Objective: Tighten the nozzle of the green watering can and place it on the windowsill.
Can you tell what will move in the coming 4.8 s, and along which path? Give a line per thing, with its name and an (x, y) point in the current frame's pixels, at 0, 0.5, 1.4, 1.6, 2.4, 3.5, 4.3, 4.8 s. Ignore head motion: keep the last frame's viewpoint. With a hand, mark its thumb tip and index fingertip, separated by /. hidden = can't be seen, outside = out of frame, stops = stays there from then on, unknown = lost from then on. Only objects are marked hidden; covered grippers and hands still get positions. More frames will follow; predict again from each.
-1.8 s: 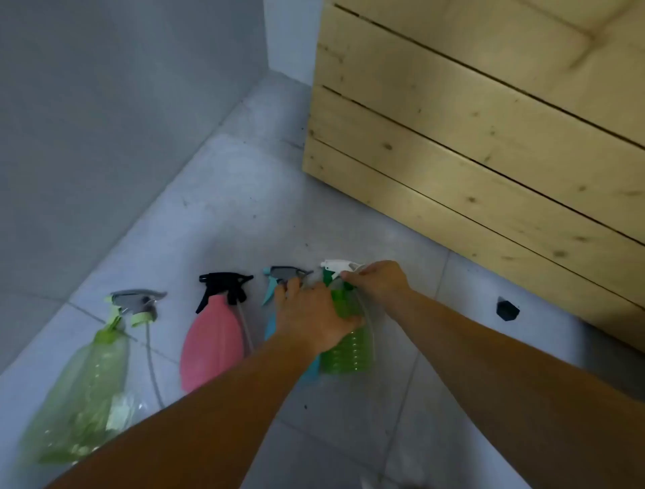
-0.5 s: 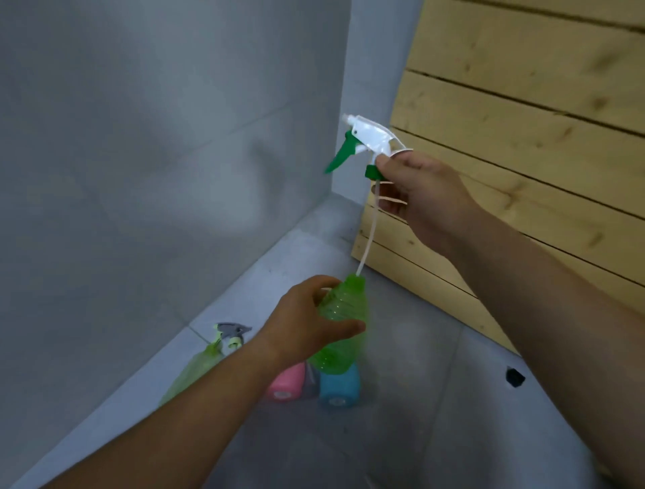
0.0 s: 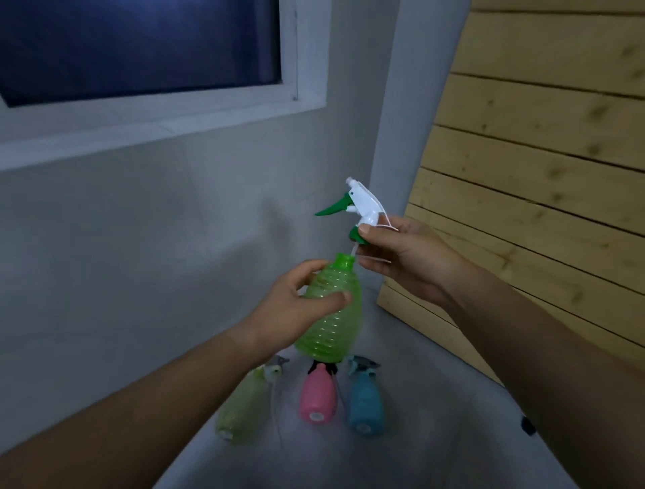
green ribbed bottle: (331, 313) (305, 354) (317, 358) (316, 355) (319, 357) (316, 339) (302, 238) (284, 79)
white and green spray nozzle: (364, 205) (368, 216) (341, 260) (340, 255) (342, 262) (339, 242) (295, 141) outside
left hand: (347, 300)/(345, 275) (326, 340)/(322, 308) (340, 340)/(330, 318) (338, 336)/(327, 318) (341, 339)/(331, 322) (343, 322)/(336, 314) (301, 219)/(295, 218) (287, 69)/(271, 67)
right hand: (358, 234)/(354, 229) (359, 243)/(351, 242) (335, 292)/(330, 269) (326, 281)/(323, 269) (323, 284)/(324, 280) (332, 261)/(324, 263) (318, 234)/(317, 218) (289, 80)/(295, 70)

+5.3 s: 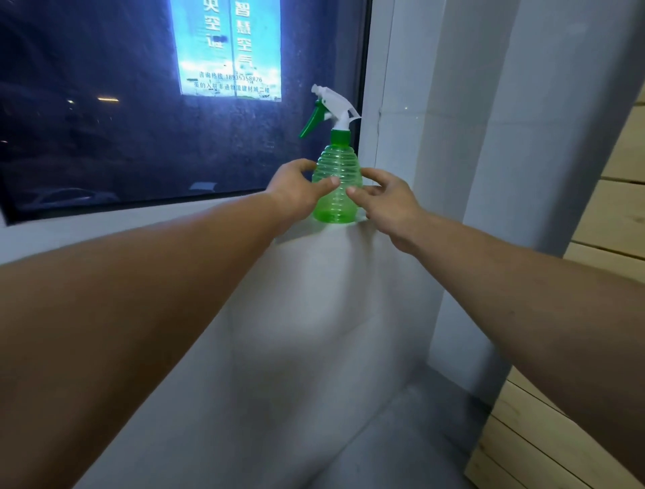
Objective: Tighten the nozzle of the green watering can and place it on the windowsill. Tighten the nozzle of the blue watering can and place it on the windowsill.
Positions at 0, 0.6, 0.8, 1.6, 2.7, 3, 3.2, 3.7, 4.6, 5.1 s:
grey and blue spray nozzle: outside outside outside outside (543, 410) (596, 372) (636, 378) outside outside outside
left hand: (341, 180)/(321, 172) (340, 173)/(306, 166) (390, 304)/(377, 310) outside outside outside outside unknown
right hand: (350, 193)/(355, 178) (382, 219)/(394, 201) (435, 330)/(437, 318) outside (553, 446)/(544, 451) (615, 425)/(595, 430) outside outside outside outside

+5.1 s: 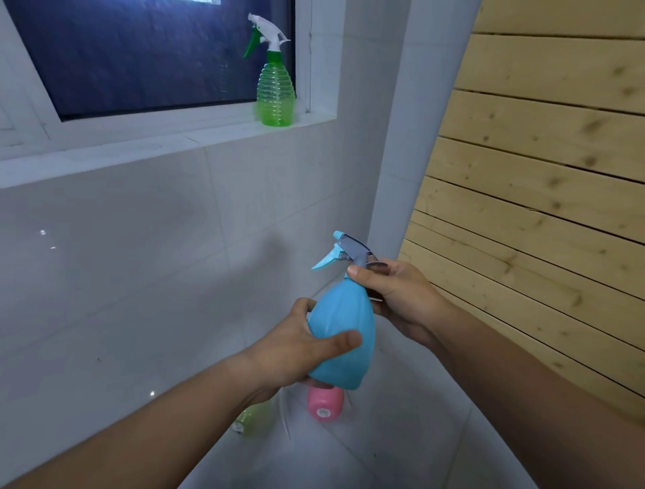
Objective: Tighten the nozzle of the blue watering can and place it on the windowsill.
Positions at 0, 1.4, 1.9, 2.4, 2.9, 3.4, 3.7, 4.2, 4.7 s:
blue bottle: (342, 333) (343, 340) (340, 338) (333, 327) (292, 200) (237, 80) (230, 92) stops
grey and blue spray nozzle: (352, 249) (345, 255) (345, 248) (343, 238) (267, 99) outside (207, 10) (205, 17) (210, 22)
left hand: (367, 336)/(334, 312) (359, 332)/(351, 317) (360, 326)/(348, 314) (352, 314)/(338, 299) (292, 198)/(282, 190) (239, 82)/(229, 70) (232, 94)/(222, 84) (233, 93)/(217, 84) (237, 90)/(195, 79)
right hand: (348, 269)/(343, 269) (343, 274)/(341, 283) (347, 267)/(336, 278) (348, 257)/(337, 267) (302, 195)/(304, 172) (247, 85)/(253, 67) (242, 89)/(243, 76) (246, 96)/(251, 83) (275, 119)/(280, 114)

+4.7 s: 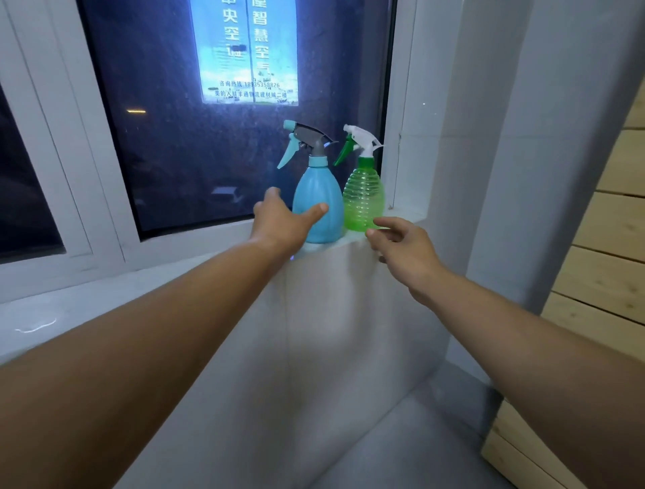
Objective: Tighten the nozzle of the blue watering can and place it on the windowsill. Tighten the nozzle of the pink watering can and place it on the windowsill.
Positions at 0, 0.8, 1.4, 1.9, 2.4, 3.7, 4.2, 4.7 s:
black spray nozzle: outside outside outside (454, 438) (560, 397) outside outside outside
left hand: (327, 202)/(282, 189) outside outside outside outside outside outside outside
right hand: (367, 233)/(372, 223) outside outside (453, 450)/(452, 458) (532, 413)/(528, 409) outside outside outside

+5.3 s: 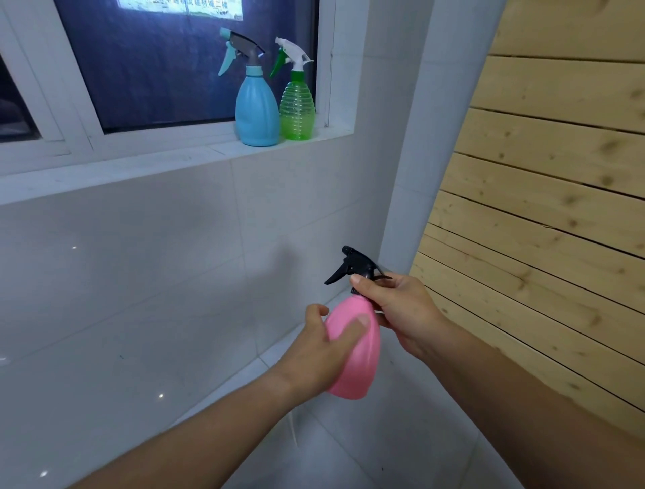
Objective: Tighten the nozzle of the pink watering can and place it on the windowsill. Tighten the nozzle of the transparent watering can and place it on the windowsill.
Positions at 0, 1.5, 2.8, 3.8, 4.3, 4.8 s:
pink bottle: (352, 347) (339, 336) (207, 121) (202, 119) stops
black spray nozzle: (357, 265) (348, 249) (182, 34) (175, 37) stops
left hand: (365, 321)/(335, 311) (361, 321)/(338, 304) (205, 116)/(186, 101) (196, 117)/(156, 102) (277, 329)/(261, 327) (282, 389)/(256, 383)
right hand: (349, 277)/(352, 285) (353, 267)/(341, 281) (219, 116)/(222, 99) (234, 130)/(246, 120) (306, 313)/(308, 318) (296, 362)/(303, 374)

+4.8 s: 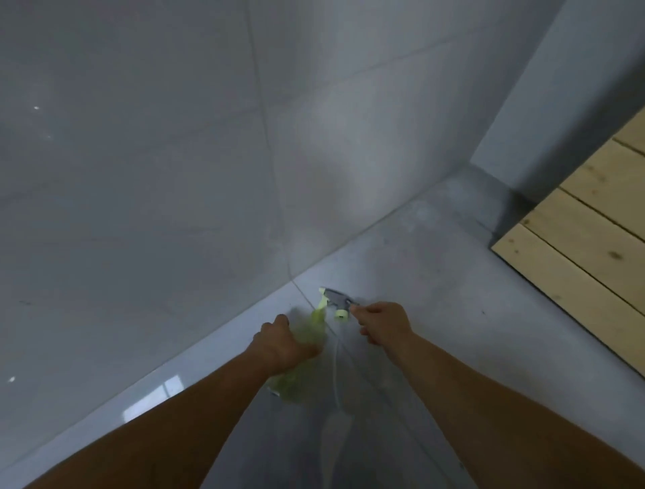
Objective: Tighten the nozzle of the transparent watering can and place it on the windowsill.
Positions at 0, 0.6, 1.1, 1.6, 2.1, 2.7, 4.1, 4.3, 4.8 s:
transparent yellowish bottle: (297, 358) (299, 358) (320, 330) (328, 306) (358, 313) (418, 328) (420, 320) (417, 319) (417, 309)
grey and pale green spray nozzle: (338, 300) (337, 294) (465, 192) hidden hidden hidden hidden hidden hidden
left hand: (325, 345)/(287, 322) (321, 355)/(293, 330) (353, 366)/(335, 314) outside/(365, 322) unknown
right hand: (348, 305)/(357, 325) (332, 304)/(344, 312) (449, 217)/(448, 217) unknown

